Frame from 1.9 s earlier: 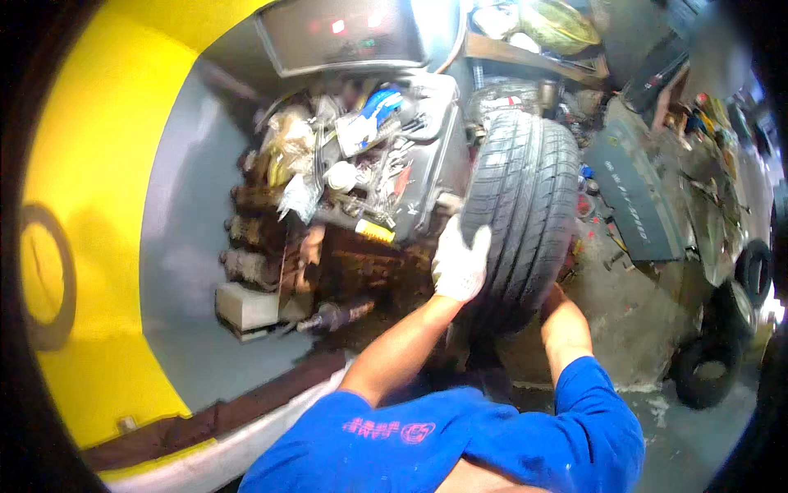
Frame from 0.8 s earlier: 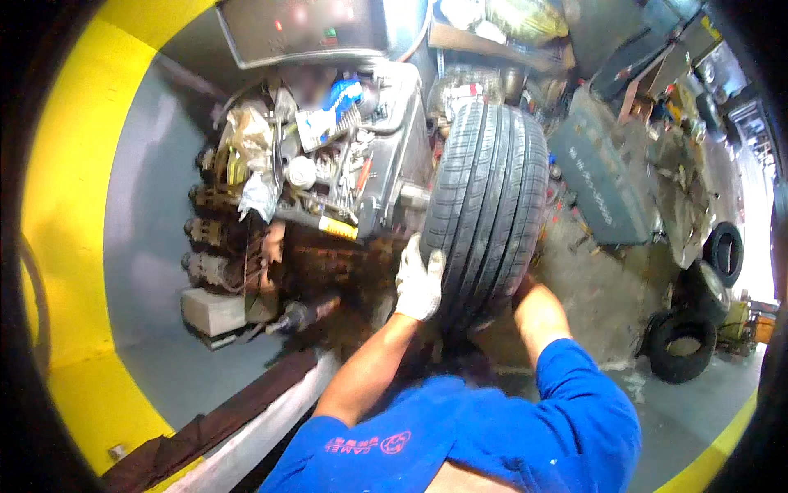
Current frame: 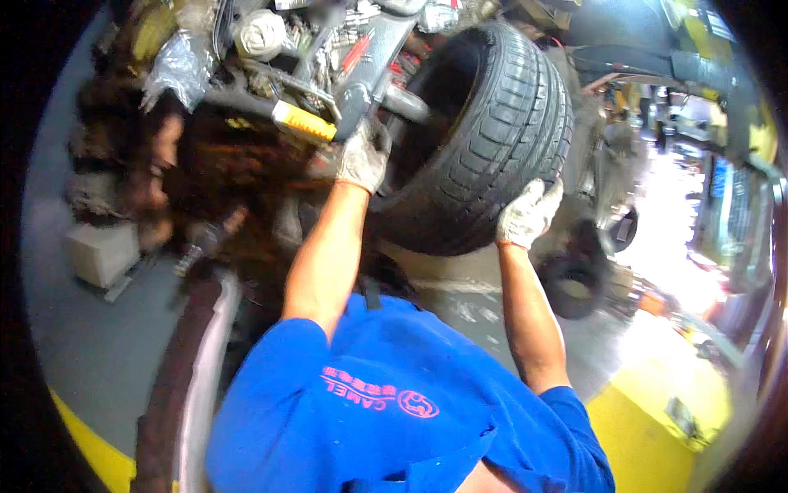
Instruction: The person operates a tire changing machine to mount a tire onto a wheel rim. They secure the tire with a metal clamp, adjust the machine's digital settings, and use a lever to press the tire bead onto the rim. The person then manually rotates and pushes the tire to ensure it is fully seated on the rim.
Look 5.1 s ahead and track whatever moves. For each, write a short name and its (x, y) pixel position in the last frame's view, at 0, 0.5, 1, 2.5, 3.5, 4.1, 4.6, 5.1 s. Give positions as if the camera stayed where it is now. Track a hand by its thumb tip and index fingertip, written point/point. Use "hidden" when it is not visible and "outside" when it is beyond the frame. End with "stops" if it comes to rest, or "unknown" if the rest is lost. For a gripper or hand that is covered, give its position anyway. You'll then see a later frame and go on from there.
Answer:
black tire on wheel rim: (474, 142) (477, 147) (466, 148) (454, 170) (457, 153) (458, 140) stops
clear plastic bag: (179, 71) (179, 71) (179, 71) (179, 71) (179, 71) (179, 71) (179, 71) (176, 15)
sliding metal distance gauge arm: (369, 123) (391, 118) (417, 138) (417, 140) (419, 146) (373, 133) (356, 111) (356, 111)
left hand: (364, 123)/(370, 113) (376, 128)/(391, 122) (408, 151)/(420, 143) (401, 132)/(422, 142) (413, 138)/(426, 136) (371, 133)/(386, 129) (172, 111)/(175, 111) (253, 15)/outside
right hand: (535, 182)/(560, 181) (576, 179)/(581, 173) (574, 157)/(571, 158) (573, 138)/(561, 129) (588, 146)/(575, 144) (568, 158)/(581, 151) (542, 160)/(563, 152) (536, 167)/(559, 159)

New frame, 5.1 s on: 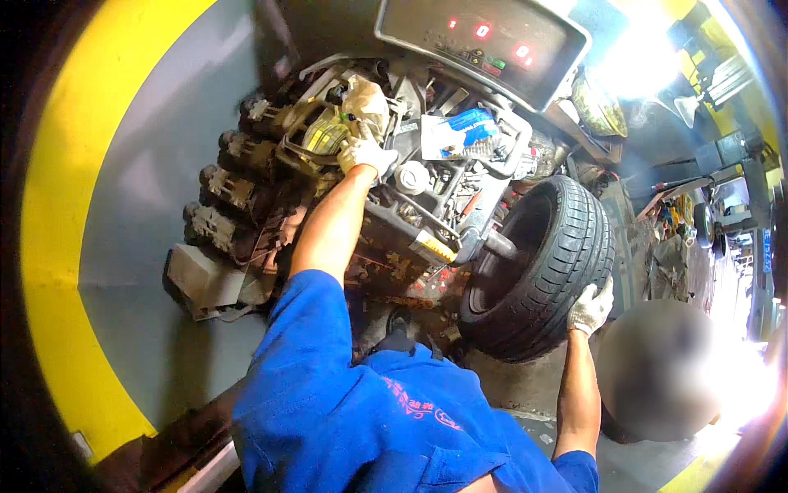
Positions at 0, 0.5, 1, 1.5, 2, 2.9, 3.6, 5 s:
large gray rim width caliper: (409, 121) (409, 121) (409, 121) (409, 121) (406, 105) (429, 225) (503, 38) (526, 375)
clear plastic bag: (356, 134) (352, 96) (357, 78) (340, 146) (310, 72) (261, 168) (321, 298) hidden
left hand: (400, 155)/(363, 121) (377, 123)/(364, 104) (376, 139)/(378, 115) (388, 154)/(396, 140) (363, 115)/(379, 99) (313, 217)/(337, 197) (284, 285)/(265, 272) (507, 292)/(510, 265)
right hand: (596, 288)/(613, 279) (595, 293)/(614, 284) (593, 296)/(612, 285) (593, 291)/(612, 281) (593, 284)/(612, 277) (502, 201)/(479, 187) (486, 33)/(511, 15) (619, 408)/(630, 391)

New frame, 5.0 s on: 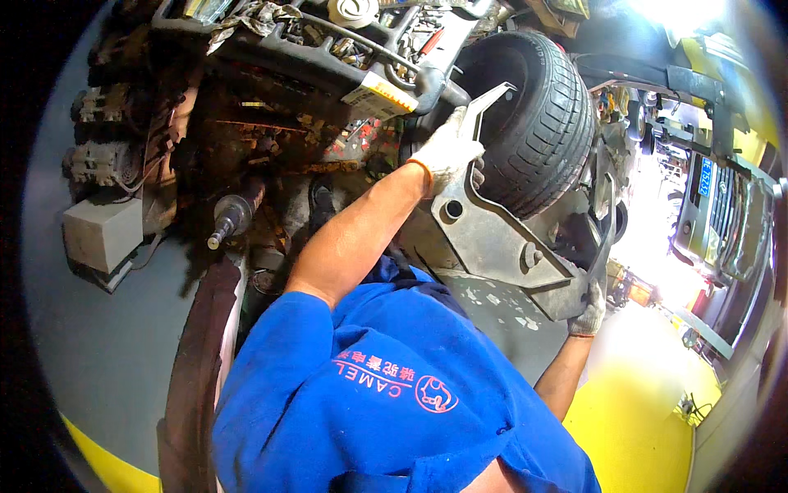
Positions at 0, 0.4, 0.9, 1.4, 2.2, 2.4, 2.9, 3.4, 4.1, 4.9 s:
black tire on wheel rim: (523, 121) (523, 121) (523, 121) (523, 121) (523, 121) (523, 121) (523, 121) (500, 126) (502, 108) (501, 100)
large gray rim width caliper: (499, 244) (487, 244) (479, 235) (505, 240) (504, 247) (498, 245) (494, 244) (369, 65) outside outside
left hand: (481, 151)/(476, 118) (480, 151)/(477, 116) (409, 112)/(405, 108) (394, 93)/(385, 96) (424, 106)/(416, 102) (420, 104)/(413, 90) (451, 129)/(437, 109) (246, 73)/(247, 84) outside outside
right hand: (594, 282)/(599, 264) (584, 274)/(586, 255) (553, 209)/(556, 188) (558, 197)/(552, 172) (548, 192)/(551, 171) (551, 194)/(550, 171) (577, 229)/(584, 209) (593, 122)/(588, 104) (520, 131)/(545, 117) (515, 137)/(543, 121)

